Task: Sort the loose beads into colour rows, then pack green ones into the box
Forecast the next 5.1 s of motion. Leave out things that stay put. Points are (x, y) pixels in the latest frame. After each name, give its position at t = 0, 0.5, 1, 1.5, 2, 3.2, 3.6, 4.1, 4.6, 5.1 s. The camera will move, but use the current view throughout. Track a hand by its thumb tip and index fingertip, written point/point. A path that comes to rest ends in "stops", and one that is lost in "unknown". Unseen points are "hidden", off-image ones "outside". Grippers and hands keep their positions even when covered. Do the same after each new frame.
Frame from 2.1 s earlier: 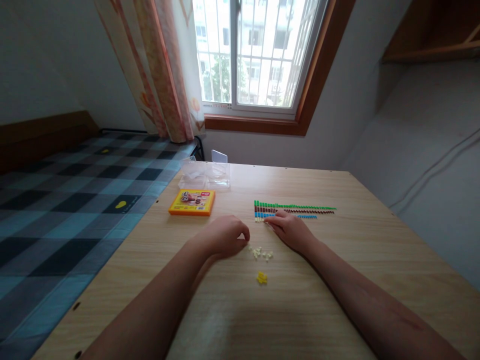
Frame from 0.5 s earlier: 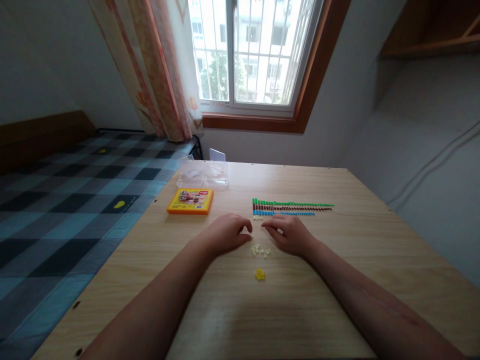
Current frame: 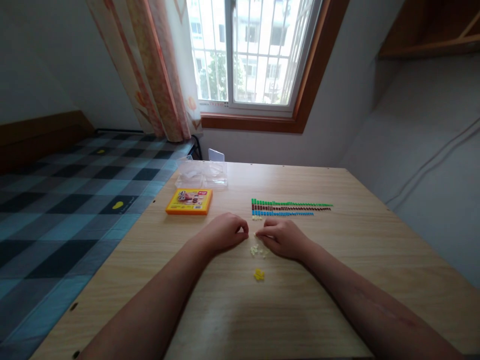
small cream bead: (254, 235) (265, 218) stops
left hand: (244, 235)/(247, 237) (247, 235)/(248, 236) (247, 235)/(247, 236) (248, 235)/(247, 236) (253, 243)/(251, 244) (254, 258)/(261, 260) (261, 253)/(272, 252) (250, 251)/(264, 256) (252, 233)/(253, 236) (249, 247)/(248, 248)
right hand: (262, 238)/(257, 240) (267, 219)/(266, 223) (267, 218)/(265, 221) (267, 218)/(265, 221) (273, 246)/(267, 250) (278, 238)/(274, 241) (280, 229)/(276, 233) (281, 231)/(277, 233) (280, 240)/(277, 241) (284, 243)/(279, 246)

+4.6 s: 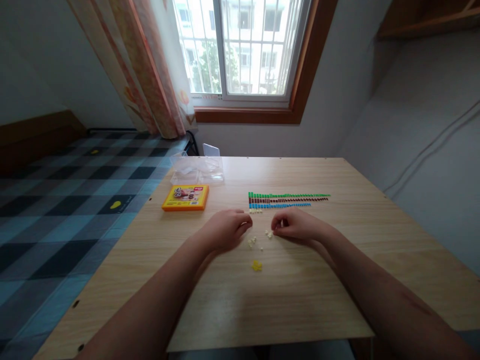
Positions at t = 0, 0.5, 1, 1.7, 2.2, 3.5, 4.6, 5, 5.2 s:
small cream bead: hidden hidden hidden hidden hidden (269, 226) (271, 225) (270, 224) (266, 212)
left hand: (249, 226)/(250, 229) (247, 239)/(246, 240) (250, 243)/(244, 240) (247, 245)/(240, 241) (244, 232)/(242, 233) (248, 225)/(251, 226) (241, 227)/(244, 229) (243, 226)/(246, 229) (245, 226)/(247, 228)
right hand: (278, 232)/(274, 233) (281, 235)/(277, 237) (281, 238)/(278, 238) (282, 238)/(279, 239) (281, 236)/(278, 237) (273, 227)/(269, 229) (276, 227)/(273, 228) (272, 223)/(270, 225) (269, 214)/(266, 215)

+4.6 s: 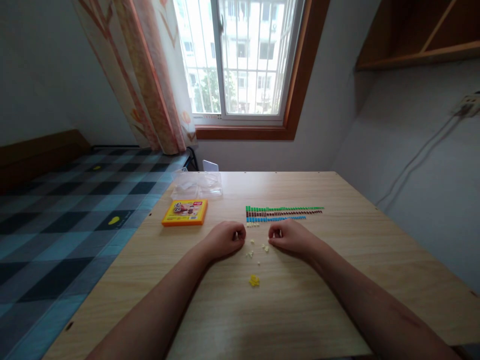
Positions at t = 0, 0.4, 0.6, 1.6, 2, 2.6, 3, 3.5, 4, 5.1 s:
small cream bead: (269, 239) (268, 238) (264, 226) stops
left hand: (240, 241)/(243, 243) (242, 241)/(245, 243) (244, 240)/(246, 242) (243, 240)/(246, 242) (243, 241)/(246, 243) (241, 237)/(246, 240) (247, 239)/(253, 238) (248, 236)/(250, 238) stops
right hand: (274, 241)/(271, 242) (270, 237)/(268, 239) (267, 228)/(264, 229) (265, 225)/(263, 225) (265, 225)/(262, 225) (260, 236)/(256, 238) (259, 235)/(254, 236) (256, 241)/(254, 244) (254, 243)/(249, 244) (255, 240)/(255, 243)

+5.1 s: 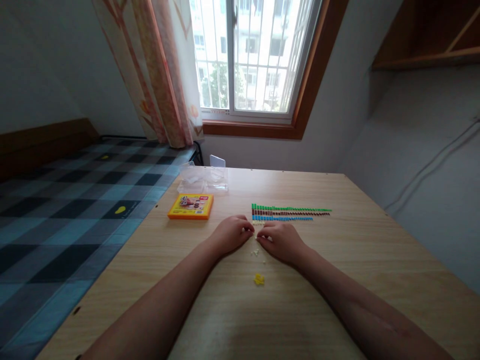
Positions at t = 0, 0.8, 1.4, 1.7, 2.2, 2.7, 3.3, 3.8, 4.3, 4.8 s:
small cream bead: (257, 237) (275, 225) (270, 223) (270, 223) (271, 224) hidden hidden (270, 223) stops
small cream bead: hidden hidden hidden hidden hidden (252, 232) (257, 235) (277, 223) stops
right hand: (260, 238)/(260, 241) (278, 225)/(277, 228) (272, 224)/(271, 225) (273, 223)/(271, 226) (272, 224)/(271, 226) (265, 232)/(262, 233) (260, 236)/(259, 238) (280, 223)/(277, 225) (275, 224)/(273, 226) (275, 224)/(273, 225)

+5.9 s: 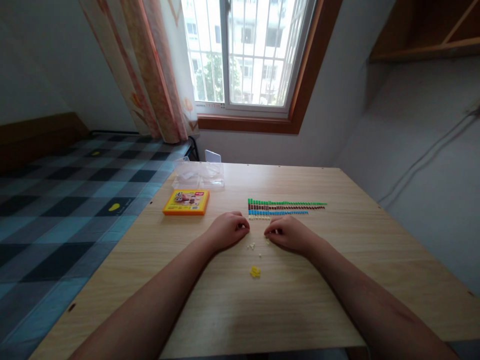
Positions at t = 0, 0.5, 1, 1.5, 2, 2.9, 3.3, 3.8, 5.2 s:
small cream bead: (265, 236) (264, 230) (274, 218) stops
small cream bead: hidden hidden (267, 237) (267, 237) (267, 237) (265, 236) (275, 218) stops
right hand: (270, 235)/(264, 239) (268, 231)/(265, 234) (278, 217)/(276, 221) (274, 218)/(273, 220) (274, 218)/(272, 220) (271, 238)/(266, 240) (278, 220)/(274, 222) (278, 218)/(275, 220) (277, 234)/(274, 239)

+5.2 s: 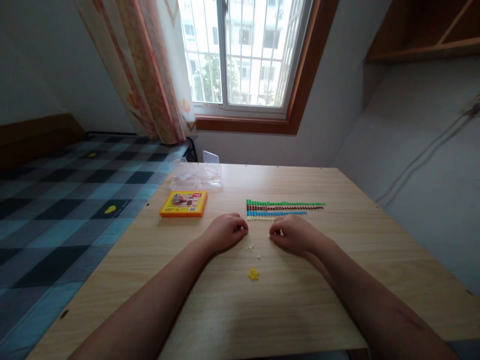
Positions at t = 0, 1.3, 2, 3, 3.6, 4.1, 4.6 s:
small cream bead: (270, 236) (277, 219) hidden hidden hidden (276, 219) (276, 219)
small cream bead: hidden hidden (250, 243) (252, 235) (269, 235) (292, 222) (286, 223)
left hand: (244, 231)/(246, 234) (244, 231)/(246, 234) (242, 242)/(248, 245) (246, 231)/(247, 233) (244, 231)/(245, 235) (243, 230)/(242, 234) (242, 232)/(240, 235)
right hand: (275, 235)/(273, 241) (279, 219)/(278, 221) (265, 240)/(261, 242) (261, 236)/(254, 238) (275, 236)/(273, 242) (299, 225)/(295, 230) (292, 224)/(288, 227)

